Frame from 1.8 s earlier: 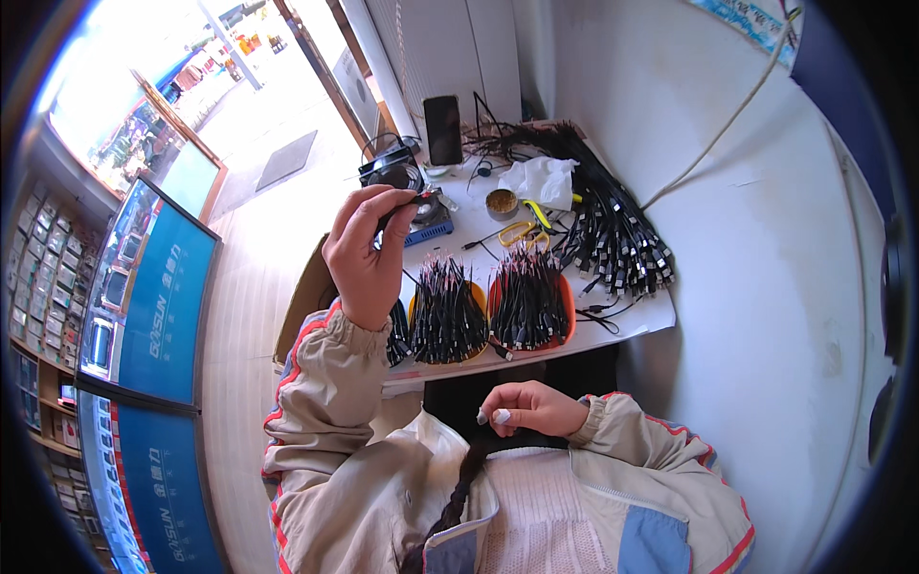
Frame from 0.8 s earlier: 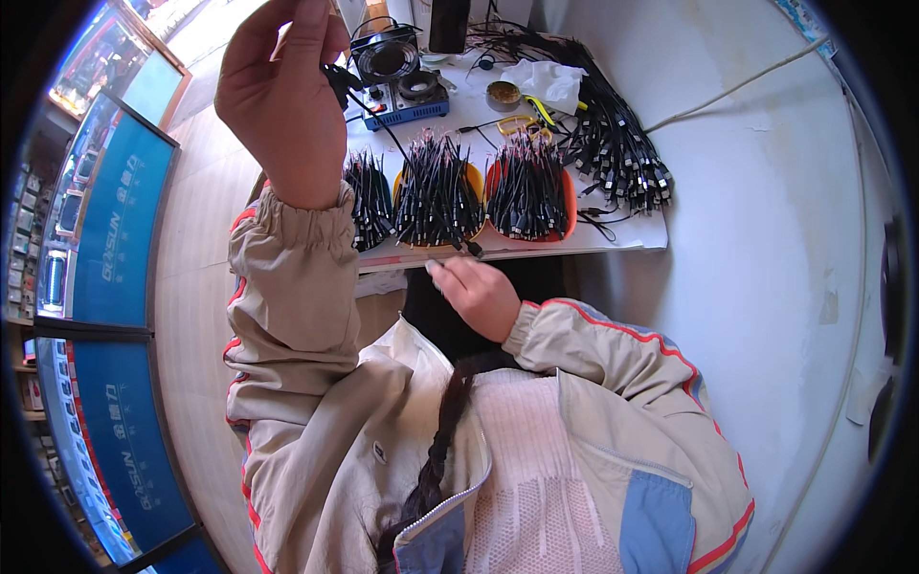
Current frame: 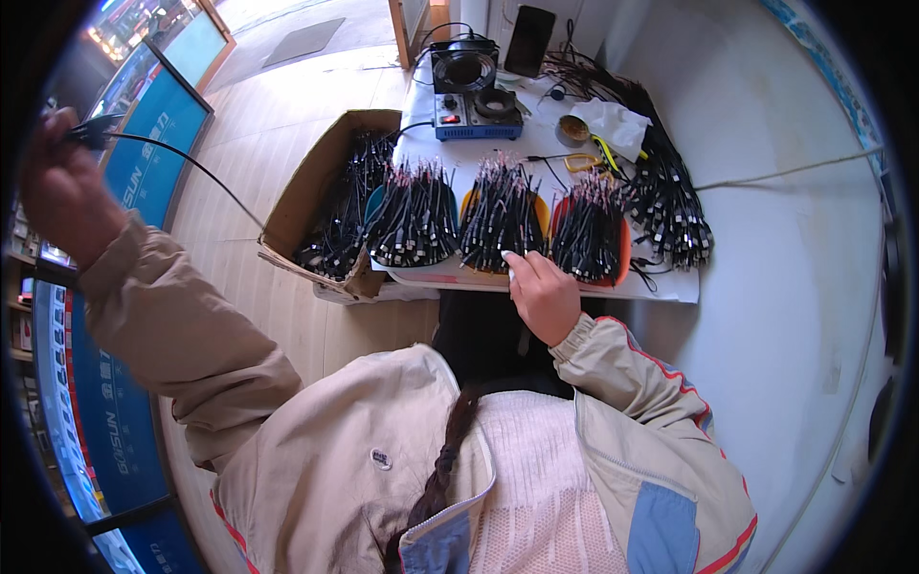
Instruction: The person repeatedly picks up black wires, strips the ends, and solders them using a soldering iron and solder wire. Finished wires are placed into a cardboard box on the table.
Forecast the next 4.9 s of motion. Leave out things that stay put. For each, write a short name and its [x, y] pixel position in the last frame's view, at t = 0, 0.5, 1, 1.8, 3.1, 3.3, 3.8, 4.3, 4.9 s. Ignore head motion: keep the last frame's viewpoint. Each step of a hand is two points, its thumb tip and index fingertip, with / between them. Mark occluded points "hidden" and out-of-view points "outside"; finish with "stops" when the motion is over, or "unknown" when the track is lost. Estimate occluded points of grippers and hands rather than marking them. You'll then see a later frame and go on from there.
bunch of black wires with connectors: hidden hidden [549, 275] [480, 274] [554, 278] [554, 298] [569, 303] [566, 313] [588, 314]
right hand: [516, 276]/[511, 256] [545, 274]/[534, 249] [553, 246]/[546, 221] [510, 285]/[504, 263] [541, 221]/[526, 226] [565, 260]/[543, 250] [569, 318]/[597, 263] [583, 311]/[596, 270] [607, 305]/[603, 294]

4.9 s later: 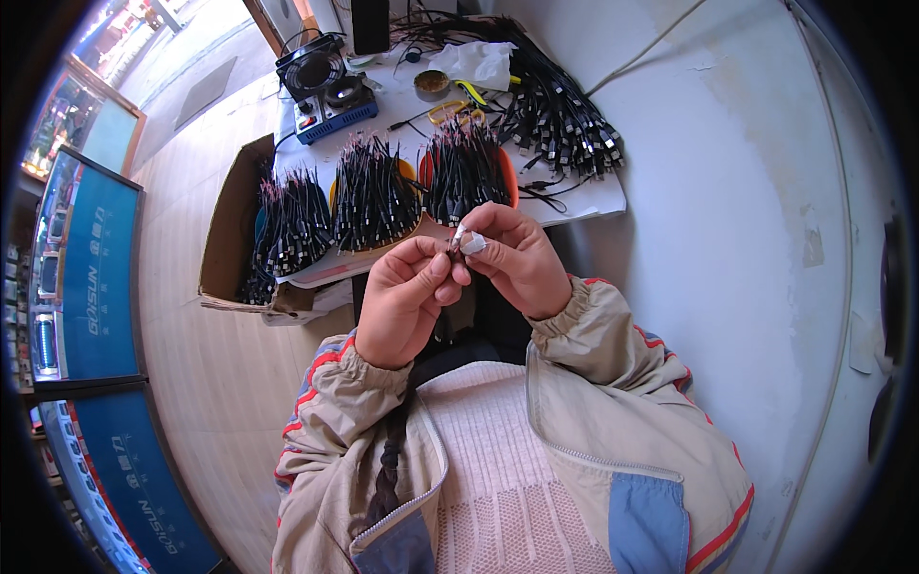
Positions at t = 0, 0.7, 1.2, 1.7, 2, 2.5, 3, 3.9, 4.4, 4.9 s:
bunch of black wires with connectors: [452, 258] [448, 272] [447, 275] [450, 265] [466, 267] [444, 226] [434, 231] [460, 298] [476, 327] [485, 347]
left hand: [439, 255]/[448, 251] [437, 273]/[450, 268] [438, 279]/[448, 273] [445, 273]/[455, 263] [461, 278]/[471, 266] [440, 232]/[454, 225] [429, 228]/[443, 220] [459, 291]/[473, 277] [467, 325]/[487, 323] [477, 345]/[494, 352]
right hand: [471, 242]/[464, 232] [468, 259]/[459, 254] [456, 268]/[449, 259] [459, 251]/[453, 250] [467, 251]/[445, 253] [490, 171]/[501, 174] [491, 170]/[500, 177] [486, 302]/[492, 288] [505, 322]/[492, 314] [499, 335]/[490, 328]

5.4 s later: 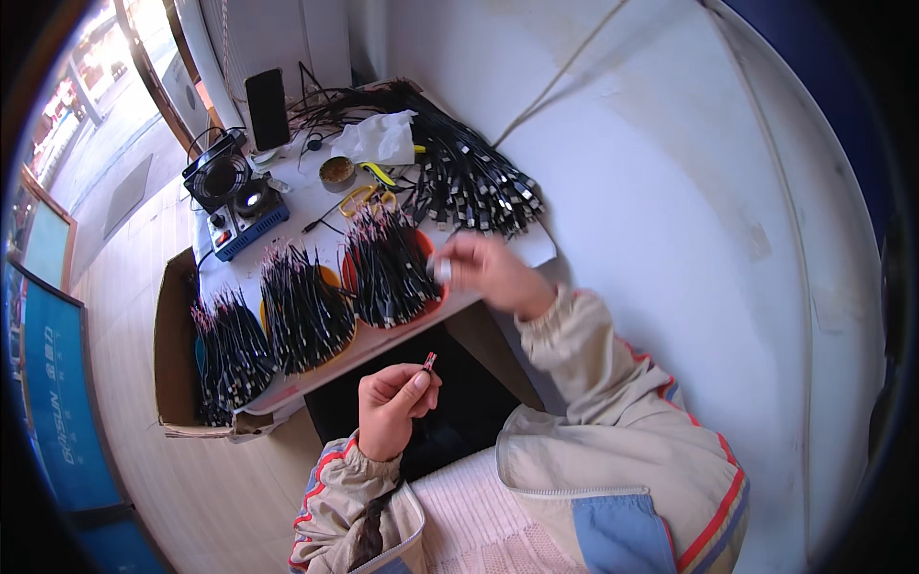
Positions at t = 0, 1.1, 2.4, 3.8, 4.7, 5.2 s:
bunch of black wires with connectors: [428, 367] [383, 357] [388, 390] [384, 372] [422, 390] [435, 395]
white plastic bag: [376, 138] [299, 139] [299, 152] stops
left hand: [424, 375]/[436, 381] [379, 363]/[393, 363] [378, 387]/[396, 388] [384, 377]/[396, 368] [412, 397]/[429, 398] [430, 403]/[444, 393]
right hand: [440, 273]/[437, 268] [334, 130]/[325, 119] [455, 110]/[461, 118] [396, 365]/[390, 350] [440, 377]/[432, 367] [445, 376]/[431, 370]

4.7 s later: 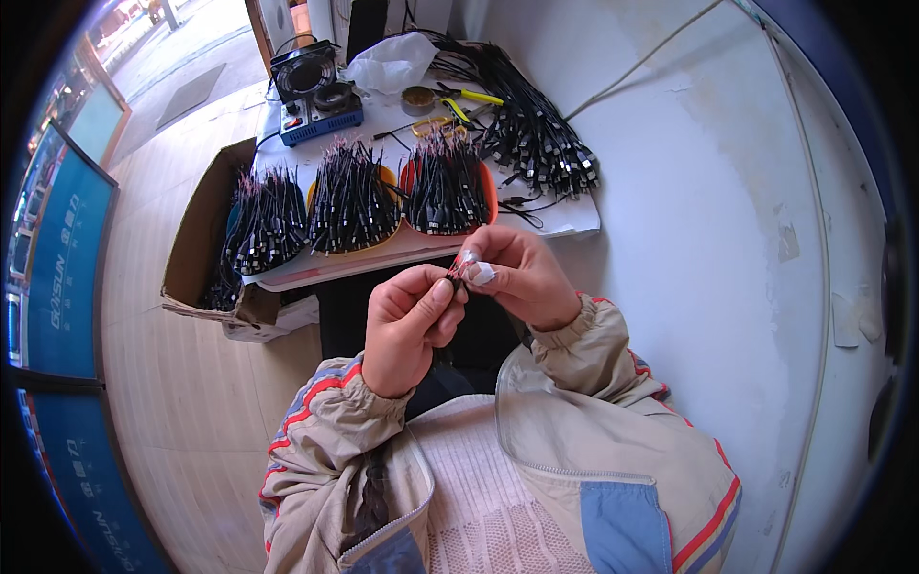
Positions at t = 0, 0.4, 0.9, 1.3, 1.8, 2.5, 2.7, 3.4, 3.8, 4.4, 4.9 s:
bunch of black wires with connectors: [454, 280] [464, 292] [461, 285] [466, 300] [467, 296] [492, 326] [492, 328] [487, 323] [481, 317] [479, 319] [472, 324]
left hand: [443, 282]/[458, 291] [457, 297]/[472, 295] [457, 291]/[469, 282] [458, 304]/[472, 303] [460, 300]/[472, 307] [482, 328]/[489, 342] [485, 328]/[491, 343] [474, 332]/[477, 323] [471, 329]/[477, 314] [469, 330]/[478, 313] [460, 332]/[467, 328]
right hand: [476, 272]/[470, 262] [481, 272]/[467, 268] [468, 270]/[454, 260] [474, 280]/[437, 268] [472, 280]/[482, 296] [513, 328]/[507, 307] [512, 328]/[512, 314] [506, 326]/[512, 308] [501, 314]/[493, 310] [489, 311]/[483, 315] [488, 334]/[490, 309]

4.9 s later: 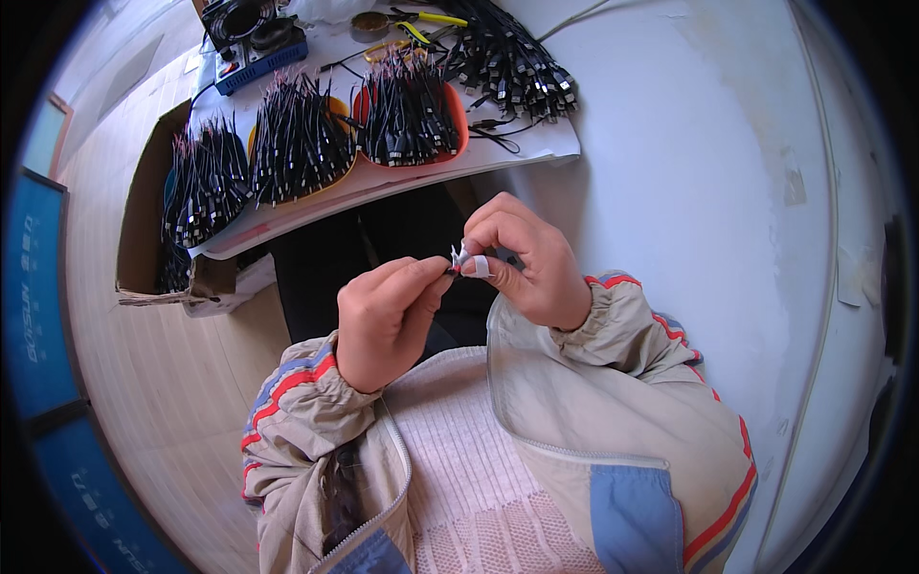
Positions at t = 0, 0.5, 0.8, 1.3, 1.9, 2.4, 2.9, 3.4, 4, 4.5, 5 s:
bunch of black wires with connectors: [452, 268] [460, 292] [451, 284] [469, 286] [462, 283] [469, 295] [496, 295] [471, 216] [358, 116] [357, 90] [358, 89]
left hand: [439, 279]/[447, 272] [451, 291]/[460, 291] [440, 287]/[450, 281] [458, 285]/[466, 280] [452, 283]/[459, 278] [454, 287]/[472, 289] [479, 291]/[497, 283] [460, 218]/[478, 209] outside [357, 32]/[362, 33] [360, 38]/[360, 39]
right hand: [472, 279]/[473, 248] [490, 290]/[489, 281] [502, 231]/[498, 205] [488, 287]/[494, 273] [486, 283]/[491, 262] [493, 280]/[498, 266] [511, 299]/[520, 270] [494, 225]/[476, 186] [420, 207]/[399, 254] [433, 142]/[413, 174] [430, 134]/[411, 166]

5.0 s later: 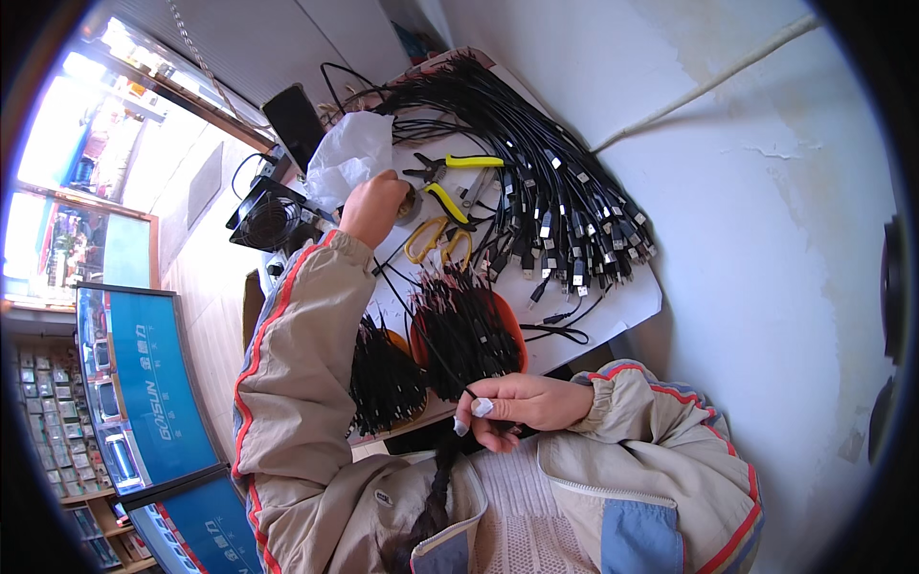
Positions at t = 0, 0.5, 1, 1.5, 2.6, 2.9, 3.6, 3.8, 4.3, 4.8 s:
bunch of black wires with connectors: [409, 313] [382, 345] [332, 367] [315, 351] [285, 433] [236, 466] [230, 391] hidden hidden hidden
left hand: [398, 199]/[399, 198] [365, 212]/[363, 206] [296, 244]/[293, 237] [298, 245]/[297, 243] [242, 295]/[238, 289] [172, 395]/[167, 391] [178, 341]/[175, 336] [209, 299]/[194, 299] [292, 383]/[287, 384] [297, 387]/[289, 372]
right hand: [476, 404]/[466, 429] [468, 430]/[460, 452] [441, 444]/[428, 459] [411, 448]/[394, 456] [415, 503]/[410, 514] [397, 500]/[397, 508] [459, 449]/[456, 449] [459, 445]/[460, 444] [438, 458]/[452, 457] [306, 337]/[297, 333]

